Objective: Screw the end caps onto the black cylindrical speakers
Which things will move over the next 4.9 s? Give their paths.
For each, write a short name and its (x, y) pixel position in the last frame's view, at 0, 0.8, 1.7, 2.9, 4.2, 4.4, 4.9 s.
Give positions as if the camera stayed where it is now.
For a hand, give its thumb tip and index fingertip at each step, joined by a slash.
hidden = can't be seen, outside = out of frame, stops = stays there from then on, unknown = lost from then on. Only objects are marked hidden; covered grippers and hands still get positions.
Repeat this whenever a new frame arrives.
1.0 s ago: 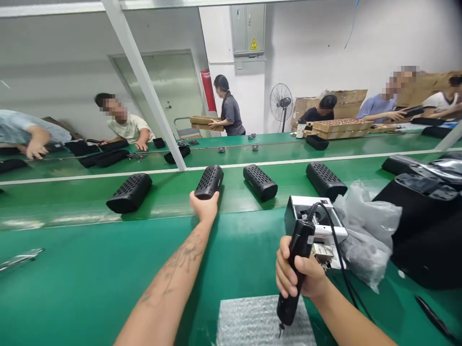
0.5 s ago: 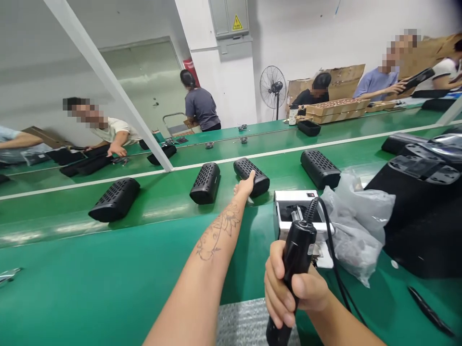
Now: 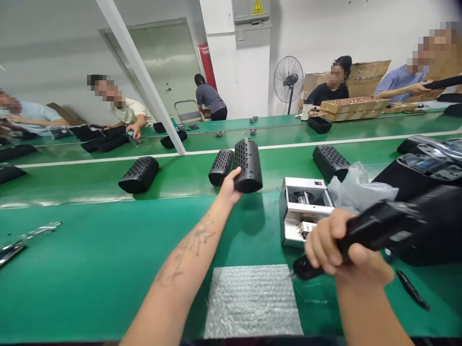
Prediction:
black perforated speaker: (258, 194) (238, 333) (244, 310) (234, 326) (229, 323) (229, 321) (243, 314)
black electric screwdriver: (365, 235) (433, 282) outside (362, 227) outside outside (361, 251)
right hand: (356, 250)/(340, 239) (347, 252)/(364, 250) outside (319, 214)/(335, 219) outside outside (305, 230)/(322, 233)

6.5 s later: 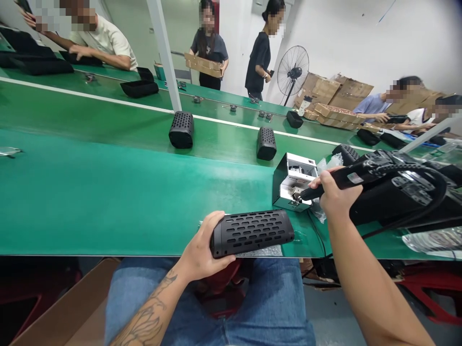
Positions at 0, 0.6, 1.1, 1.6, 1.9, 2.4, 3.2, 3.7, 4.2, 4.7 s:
black perforated speaker: (253, 233) (252, 232) (252, 232) (242, 236) (240, 234) (239, 234) (244, 234) stops
black electric screwdriver: (343, 180) (345, 206) (376, 205) (323, 218) (306, 222) (298, 223) (303, 232) (298, 229) stops
left hand: (231, 253)/(225, 214) (231, 252)/(224, 214) (229, 251)/(224, 214) (221, 246)/(219, 216) (218, 244)/(216, 212) (218, 241)/(213, 209) (221, 243)/(215, 211) stops
right hand: (321, 169)/(327, 174) (328, 194)/(336, 198) (357, 192)/(365, 193) unknown

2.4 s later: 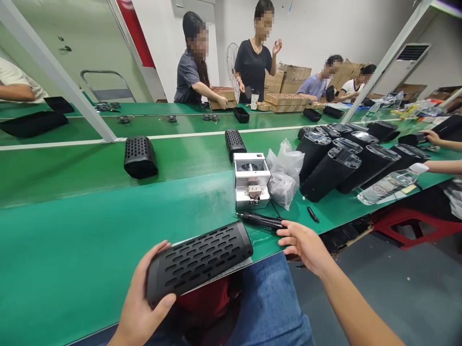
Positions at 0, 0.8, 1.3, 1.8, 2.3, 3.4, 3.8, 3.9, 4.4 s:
black electric screwdriver: (264, 221) (274, 227) stops
right hand: (284, 225)/(282, 224) (298, 237)/(295, 228) (275, 228)/(274, 224) (271, 231)/(271, 225) (271, 231)/(270, 227) (269, 226)/(268, 223) (265, 224)/(263, 221) (265, 225)/(263, 222) (265, 232)/(263, 229)

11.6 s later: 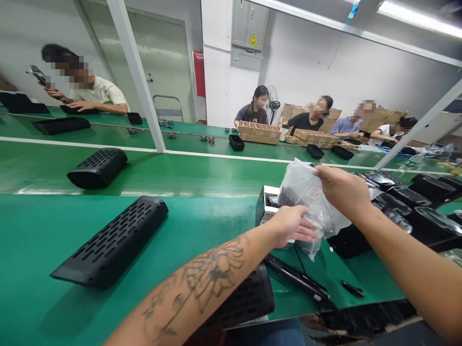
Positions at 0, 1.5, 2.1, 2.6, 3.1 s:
translucent plastic bag of screws: (310, 200) hidden (320, 197) (338, 207) (378, 196)

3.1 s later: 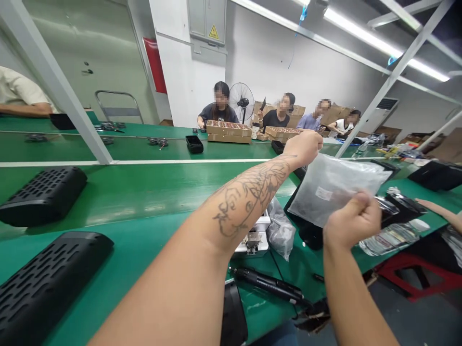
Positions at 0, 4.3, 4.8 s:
black perforated speaker: (231, 315) (231, 315) (215, 311)
translucent plastic bag of screws: (336, 192) outside outside
left hand: (314, 146)/(317, 155) outside outside

